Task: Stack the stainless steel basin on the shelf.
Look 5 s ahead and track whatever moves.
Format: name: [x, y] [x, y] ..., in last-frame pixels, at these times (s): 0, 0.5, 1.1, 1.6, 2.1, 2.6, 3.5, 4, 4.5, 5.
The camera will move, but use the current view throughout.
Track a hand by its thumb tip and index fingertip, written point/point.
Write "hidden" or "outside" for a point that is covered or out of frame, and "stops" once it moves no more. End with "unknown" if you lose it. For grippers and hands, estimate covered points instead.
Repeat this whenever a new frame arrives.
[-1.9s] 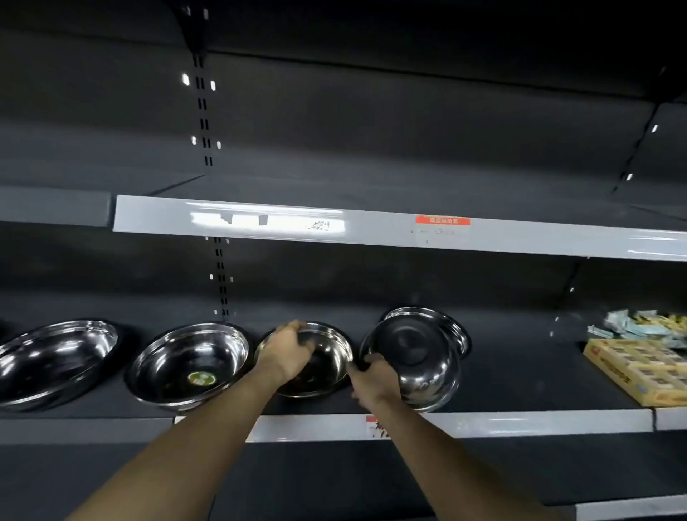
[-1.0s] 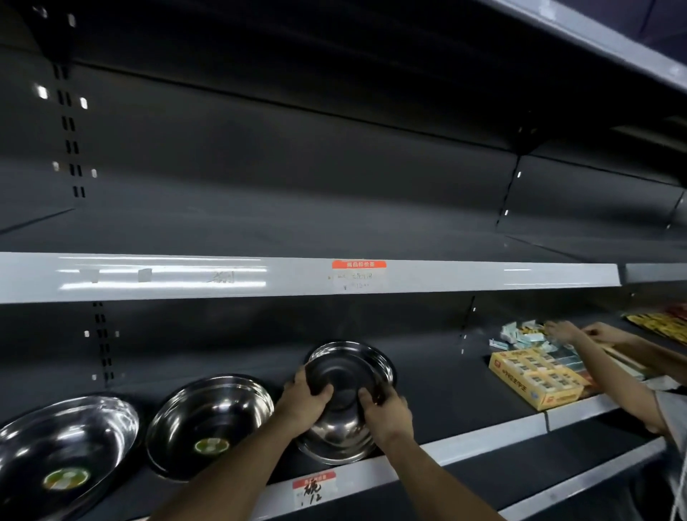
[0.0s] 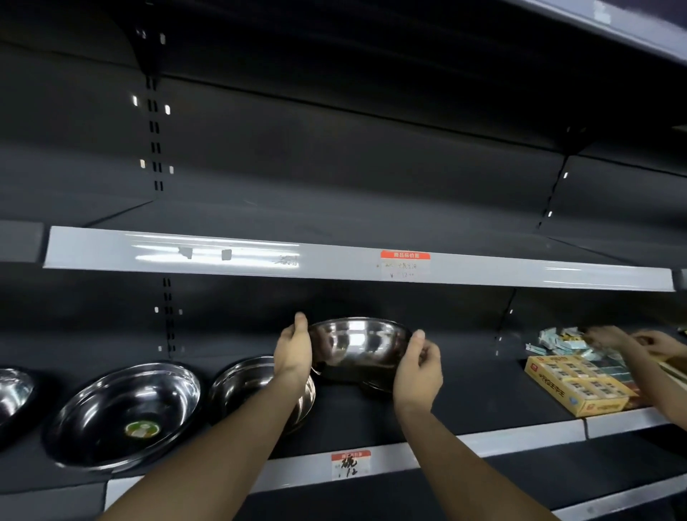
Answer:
stainless steel basin: [357, 349] [324, 361] [268, 369] [256, 375] [261, 379] [265, 393] [263, 402] stops
stainless steel basin: [381, 385] [381, 385] [381, 385] [381, 385] [381, 385] [381, 385] [387, 360] [388, 359] [347, 330] [264, 362]
left hand: [297, 315]/[302, 328] [297, 339]/[278, 327] [192, 348]/[177, 338] [169, 348]/[160, 327] [177, 353]/[164, 332] [175, 358]/[161, 335] [333, 360]/[319, 338] [317, 357]/[301, 335] [283, 347]/[267, 324] [208, 362]/[188, 340]
right hand: [423, 334]/[409, 344] [364, 366]/[374, 343] [318, 371]/[326, 349] [305, 375]/[314, 352] [311, 376]/[319, 353] [315, 377]/[324, 362] [411, 383]/[418, 383] [402, 396]/[408, 391] [370, 358]/[381, 342] [312, 376]/[314, 355]

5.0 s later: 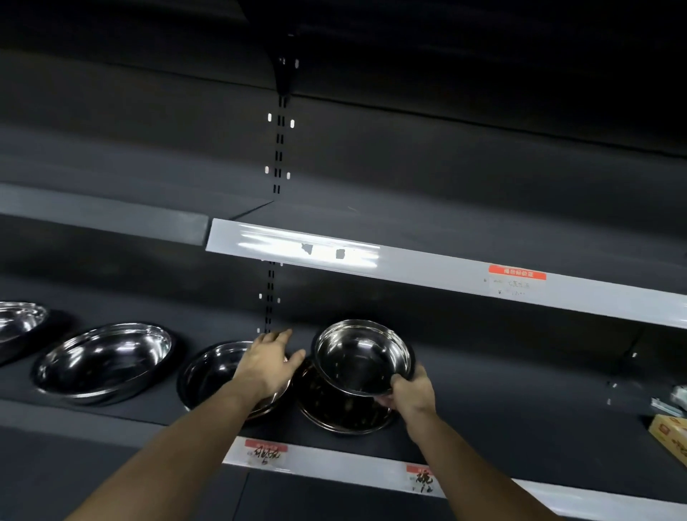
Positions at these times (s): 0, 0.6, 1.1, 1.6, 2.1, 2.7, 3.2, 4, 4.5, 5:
stainless steel basin: [362, 358] [347, 389] [348, 391] [355, 393] [356, 394] [368, 389] [392, 386] [381, 407] [376, 406] [371, 406]
left hand: [303, 348]/[287, 326] [298, 351]/[284, 329] [301, 356]/[288, 334] [313, 362]/[301, 341] [317, 362]/[303, 343] [317, 365]/[304, 346] [337, 364]/[325, 344] [341, 376]/[328, 355] [333, 374]/[321, 353] [312, 372]/[303, 349]
right hand: [394, 381]/[397, 361] [386, 395]/[385, 403] [393, 412]/[385, 411] [403, 418]/[390, 416] [405, 418]/[390, 412] [419, 410]/[403, 408] [444, 417]/[430, 416] [427, 413]/[417, 413] [428, 405]/[418, 406] [406, 375]/[413, 377]

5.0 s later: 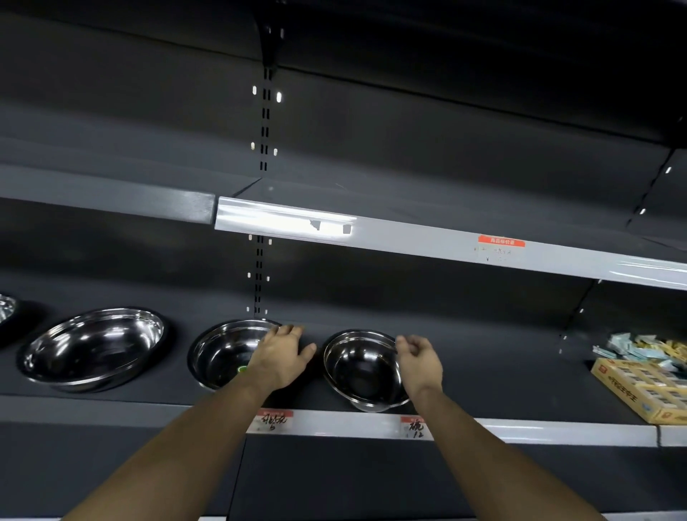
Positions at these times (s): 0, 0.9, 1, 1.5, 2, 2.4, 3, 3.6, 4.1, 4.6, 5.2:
steel basin with green sticker: [234, 354] [234, 354] [234, 354] [239, 360] [238, 361] [240, 360] [254, 358] stops
stainless steel basin: [92, 348] [92, 348] [92, 348] [92, 348] [92, 348] [92, 348] [92, 348] [105, 344] [105, 350] [110, 350] [68, 350]
left hand: [313, 342]/[300, 322] [223, 393]/[212, 363] [215, 393]/[206, 363] [158, 380]/[161, 350] [147, 374]/[154, 342] [159, 375]/[163, 344] [91, 366]/[90, 336] outside/[3, 337] outside outside outside
right hand: [399, 339]/[404, 340] [288, 393]/[310, 373] [277, 398]/[302, 376] [251, 379]/[281, 377] [265, 377]/[269, 371] [263, 380]/[268, 372] [176, 338]/[179, 342] [110, 359]/[141, 364] [100, 376]/[156, 349] [110, 380]/[159, 345] [52, 330]/[76, 325]

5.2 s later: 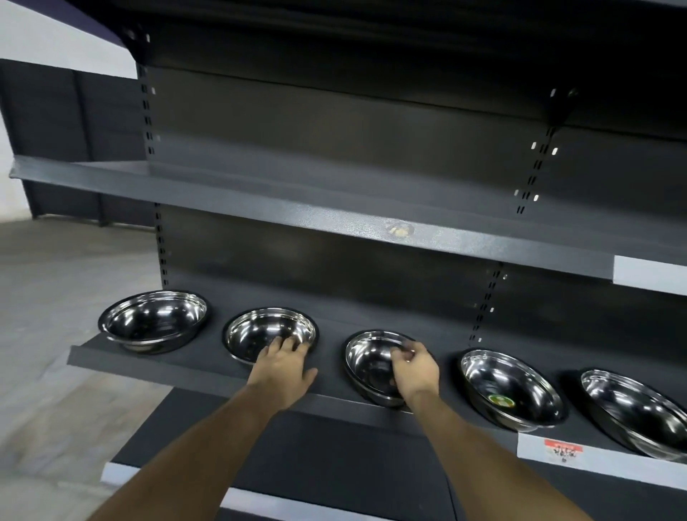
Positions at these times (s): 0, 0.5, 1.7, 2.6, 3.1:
stainless steel basin: [153, 320] [153, 320] [153, 320] [153, 320] [170, 320]
left hand: [315, 366]/[306, 336] [244, 355]/[238, 330] [220, 338]/[225, 317] [131, 323]/[134, 301] [82, 320]/[87, 302]
right hand: [395, 351]/[399, 347] [292, 352]/[311, 351] [283, 364]/[296, 349] [175, 320]/[202, 315] [165, 337]/[190, 322]

